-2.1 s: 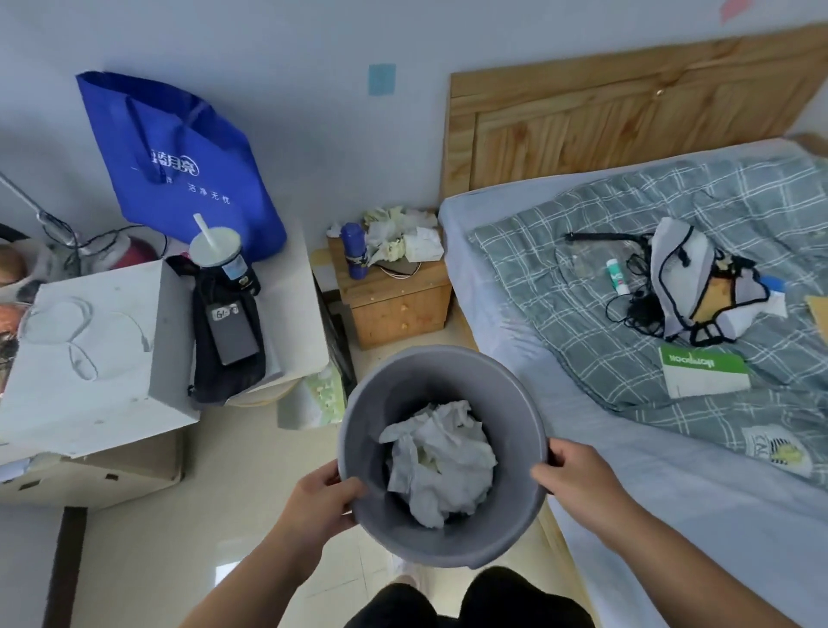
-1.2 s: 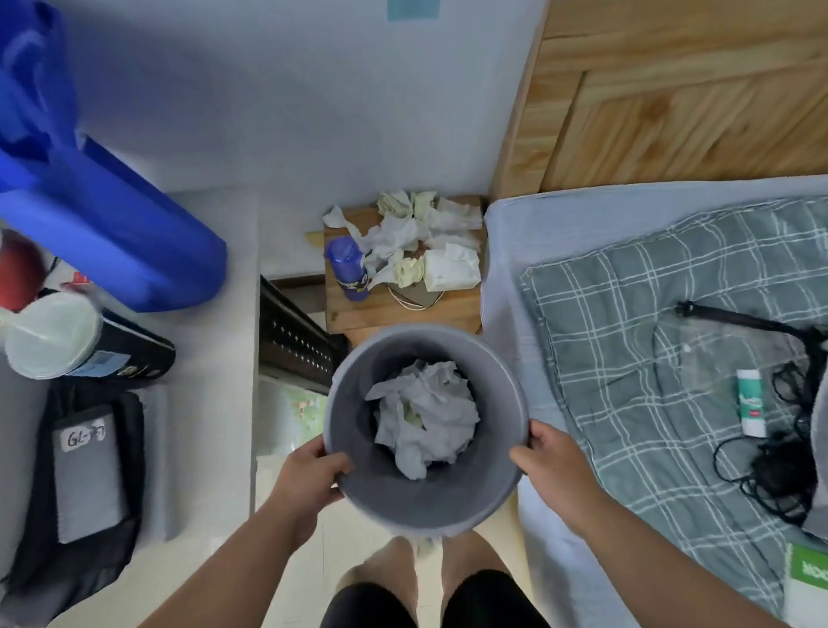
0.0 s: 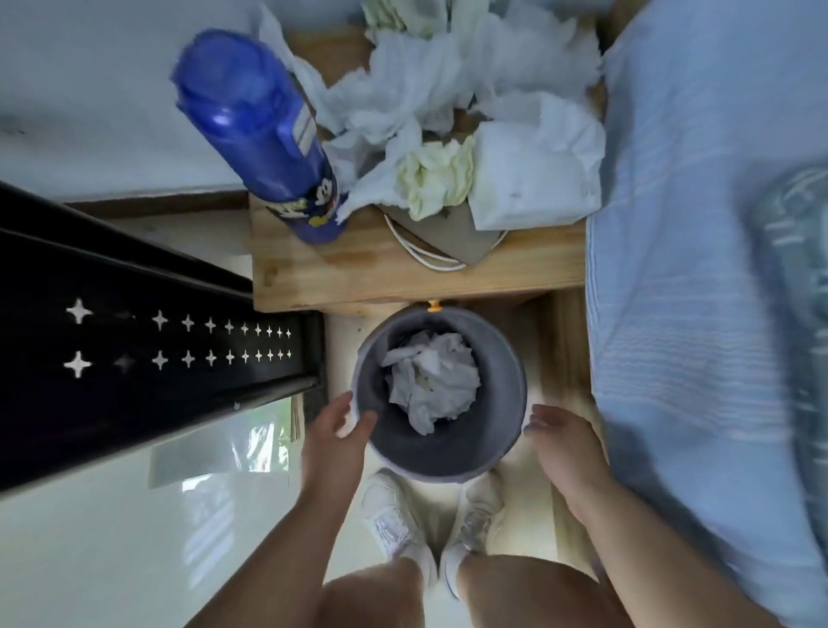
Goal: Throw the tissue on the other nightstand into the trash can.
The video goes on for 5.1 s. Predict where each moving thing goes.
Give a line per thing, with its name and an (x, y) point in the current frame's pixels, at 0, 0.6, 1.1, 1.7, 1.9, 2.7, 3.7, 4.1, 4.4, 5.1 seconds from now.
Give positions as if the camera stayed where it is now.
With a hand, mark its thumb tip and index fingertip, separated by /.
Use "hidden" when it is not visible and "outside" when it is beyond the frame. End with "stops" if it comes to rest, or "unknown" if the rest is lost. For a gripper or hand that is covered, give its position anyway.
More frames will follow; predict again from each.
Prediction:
pale yellow tissue ball: (436, 175) (436, 175) (441, 191) (448, 243) (413, 369) (401, 386) (401, 386) (401, 386) (401, 386) hidden
clear plastic wrapper: (530, 62) (530, 62) (520, 81) (617, 54) (545, 282) (447, 371) (447, 371) (447, 371) (447, 371) hidden
large white tissue: (401, 80) (401, 80) (401, 80) (401, 80) (401, 80) (401, 80) (393, 55) (422, 27) outside (404, 387)
crumpled white tissue: (543, 39) (543, 39) (543, 39) (543, 39) (543, 39) (543, 39) (514, 59) (516, 36) outside (461, 374)
left hand: (372, 412)/(354, 391) (457, 205)/(436, 126) (425, 193)/(432, 127) (502, 201)/(468, 159) (459, 367)/(431, 327) (409, 429)/(380, 412) (422, 114)/(401, 54) (421, 54)/(430, 89) outside (360, 400)/(385, 404)
right hand: (530, 434)/(530, 436) (583, 73)/(569, 58) (502, 117)/(529, 74) (601, 4)/(655, 42) (550, 244)/(596, 273) (491, 391)/(508, 400) (528, 90)/(532, 65) (555, 39)/(556, 62) outside/(609, 15) (470, 387)/(473, 404)

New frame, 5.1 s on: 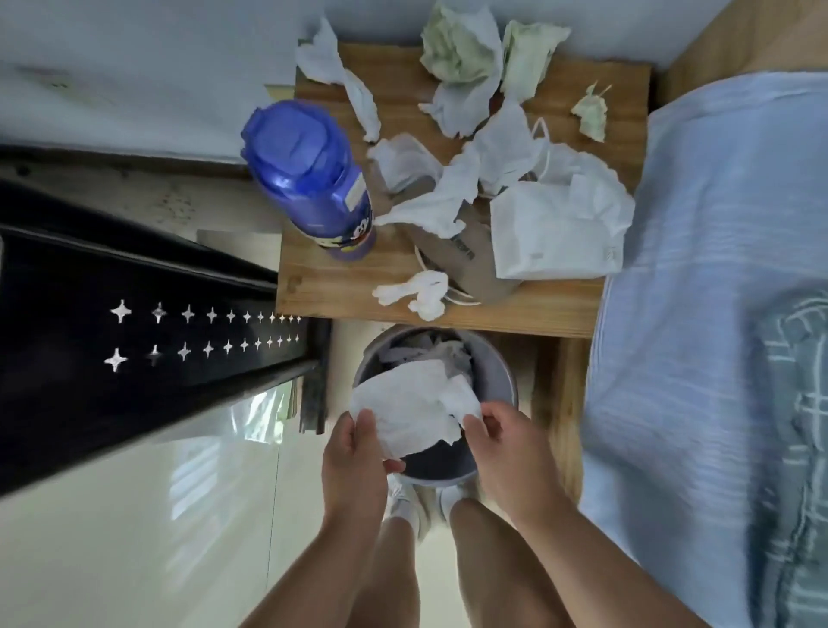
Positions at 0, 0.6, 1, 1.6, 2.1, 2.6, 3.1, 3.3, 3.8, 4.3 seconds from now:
large white tissue: (405, 404) (426, 405) (426, 405) (426, 405) (426, 405) hidden hidden hidden hidden hidden
crumpled white tissue: (461, 399) (470, 381) (460, 362) (460, 362) (460, 362) hidden hidden hidden hidden hidden
small white tissue scrap: (417, 293) (417, 293) (417, 293) (416, 295) (415, 294) (411, 410) hidden hidden hidden hidden
long crumpled white tissue: (433, 205) (433, 205) (433, 205) (437, 193) (467, 175) (474, 390) (476, 370) hidden hidden hidden
crumpled white tissue: (569, 164) (569, 164) (569, 164) (569, 164) (569, 164) (569, 164) (569, 164) (569, 164) (569, 164) (572, 138)
left hand: (362, 410)/(385, 418) (395, 396)/(397, 383) (376, 364)/(384, 347) (430, 312)/(410, 263) (418, 295)/(425, 291) (419, 420)/(411, 412) (417, 406)/(416, 380) (447, 320)/(458, 300) (512, 139)/(497, 90) (500, 141)/(498, 121)
right hand: (467, 414)/(467, 430) (470, 409)/(471, 393) (489, 391)/(479, 386) (449, 187)/(455, 128) (513, 177)/(503, 158) (460, 412)/(482, 419) (471, 400)/(476, 371) (520, 312)/(520, 302) (576, 157)/(585, 134) (592, 143)/(591, 141)

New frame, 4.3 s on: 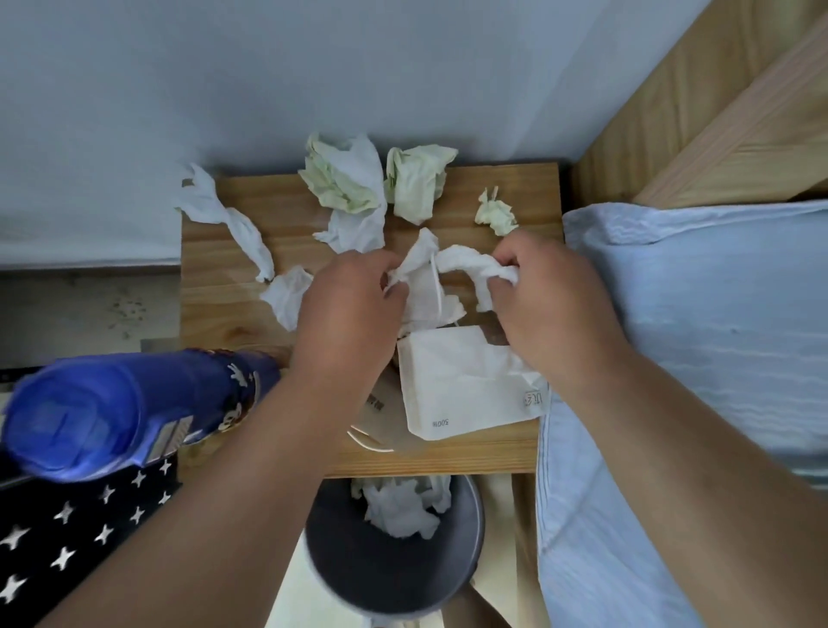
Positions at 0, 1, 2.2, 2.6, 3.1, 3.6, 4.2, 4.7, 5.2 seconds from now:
wrinkled white tissue: (422, 278) (367, 561) (397, 517) (397, 517) (397, 517) (397, 517) (397, 517) hidden hidden
crumpled white tissue: (472, 268) (430, 569) (425, 484) (425, 484) (425, 484) (425, 484) (425, 484) (425, 484) hidden
folded pale green tissue: (418, 179) (418, 179) (418, 179) (418, 179) (443, 199) (401, 262) (332, 598) (349, 535) hidden
small pale green tissue scrap: (494, 214) (494, 214) (494, 214) (492, 211) (480, 236) (516, 246) (416, 554) hidden hidden
left hand: (397, 277)/(396, 252) (317, 579)/(318, 553) (365, 394)/(377, 378) (406, 213)/(395, 170) (411, 208)/(426, 178) (426, 256)/(413, 217) (336, 586)/(324, 561) (358, 553)/(338, 525) (223, 490)/(223, 487)
right hand: (495, 270)/(495, 266) (433, 574)/(433, 586) (460, 367)/(447, 366) (494, 226)/(502, 187) (494, 252)/(488, 224) (503, 246)/(508, 238) (401, 565)/(407, 550) (399, 551)/(415, 520) (361, 500)/(354, 483)

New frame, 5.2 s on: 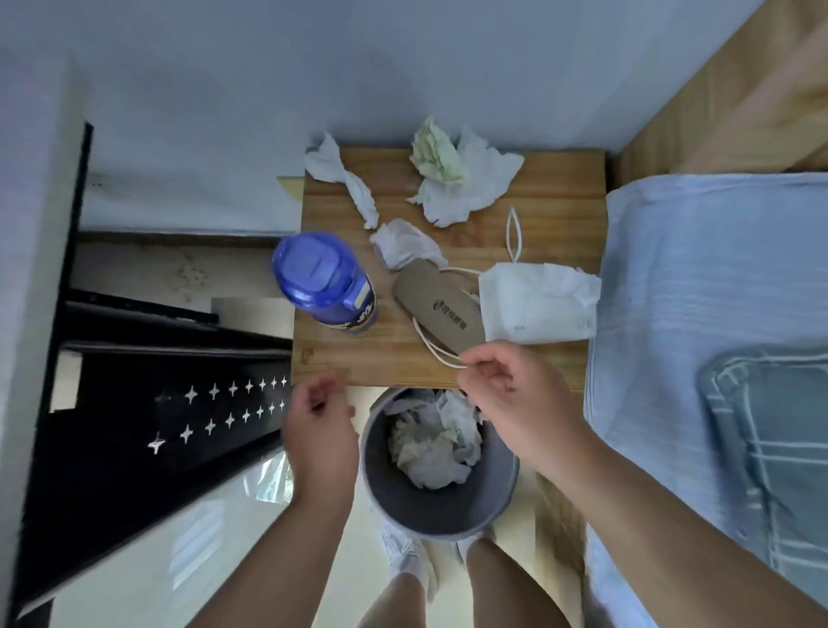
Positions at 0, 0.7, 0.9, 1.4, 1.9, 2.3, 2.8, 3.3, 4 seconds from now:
twisted white tissue strip: (343, 177) (343, 177) (349, 181) (311, 183) (247, 287) (322, 422) (427, 470) hidden hidden
crumpled pale green tissue: (437, 153) (437, 153) (432, 150) (428, 153) (439, 246) (459, 391) (457, 465) hidden hidden
small white tissue wad: (406, 243) (406, 243) (406, 243) (406, 243) (406, 243) (406, 243) (406, 243) (406, 243) (425, 238)
flat white tissue: (468, 181) (468, 181) (468, 181) (468, 181) (468, 181) (468, 181) (468, 181) (468, 181) (449, 194)
left hand: (336, 381)/(340, 376) (333, 189)/(319, 171) (374, 189)/(352, 149) (311, 170)/(316, 166) (227, 278)/(223, 263) (308, 411)/(301, 406) (414, 474)/(407, 464) (439, 402)/(445, 391) (442, 249)/(425, 217)
right hand: (462, 374)/(457, 363) (440, 182)/(440, 162) (432, 168)/(437, 145) (427, 163)/(430, 135) (429, 256)/(435, 214) (454, 413)/(458, 375) (452, 480)/(470, 446) (493, 389)/(492, 370) (466, 214)/(465, 158)

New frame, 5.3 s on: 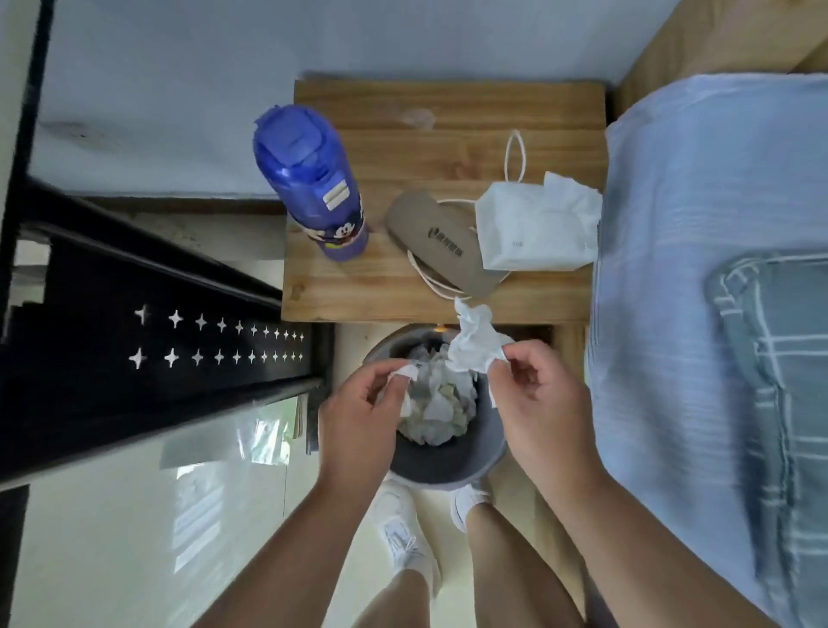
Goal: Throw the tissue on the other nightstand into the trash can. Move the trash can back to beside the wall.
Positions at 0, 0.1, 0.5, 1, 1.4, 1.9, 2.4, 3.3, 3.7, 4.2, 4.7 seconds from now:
gray plastic trash can: (433, 407) (433, 407) (433, 407) (434, 410) (434, 436) outside hidden hidden hidden hidden hidden
small white tissue wad: (405, 385) (400, 409) (408, 432) hidden hidden hidden hidden hidden hidden hidden hidden
flat white tissue: (476, 341) (467, 376) (452, 402) (462, 421) stops
left hand: (401, 373)/(406, 357) (400, 395)/(403, 383) (402, 420)/(397, 413) (375, 427)/(355, 401) (364, 478)/(365, 442) outside unknown
right hand: (496, 365)/(492, 363) (482, 398)/(481, 394) (462, 429)/(466, 423) (499, 422)/(517, 414) (497, 443)/(500, 436) outside unknown

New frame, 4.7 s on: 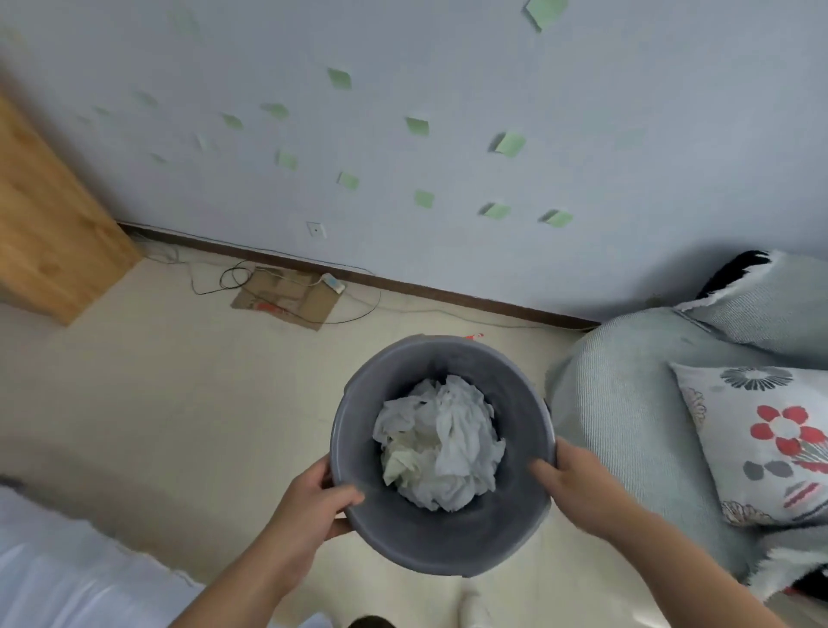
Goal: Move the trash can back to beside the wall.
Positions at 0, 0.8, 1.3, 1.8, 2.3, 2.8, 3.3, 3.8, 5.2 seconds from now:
gray plastic trash can: (442, 454) (194, 253) (78, 219) outside outside outside outside outside outside
left hand: (358, 501)/(371, 465) (145, 295)/(148, 280) (53, 265)/(43, 255) outside outside outside outside outside outside
right hand: (534, 467)/(541, 479) (249, 231)/(252, 240) (116, 187)/(120, 197) outside outside outside outside outside outside

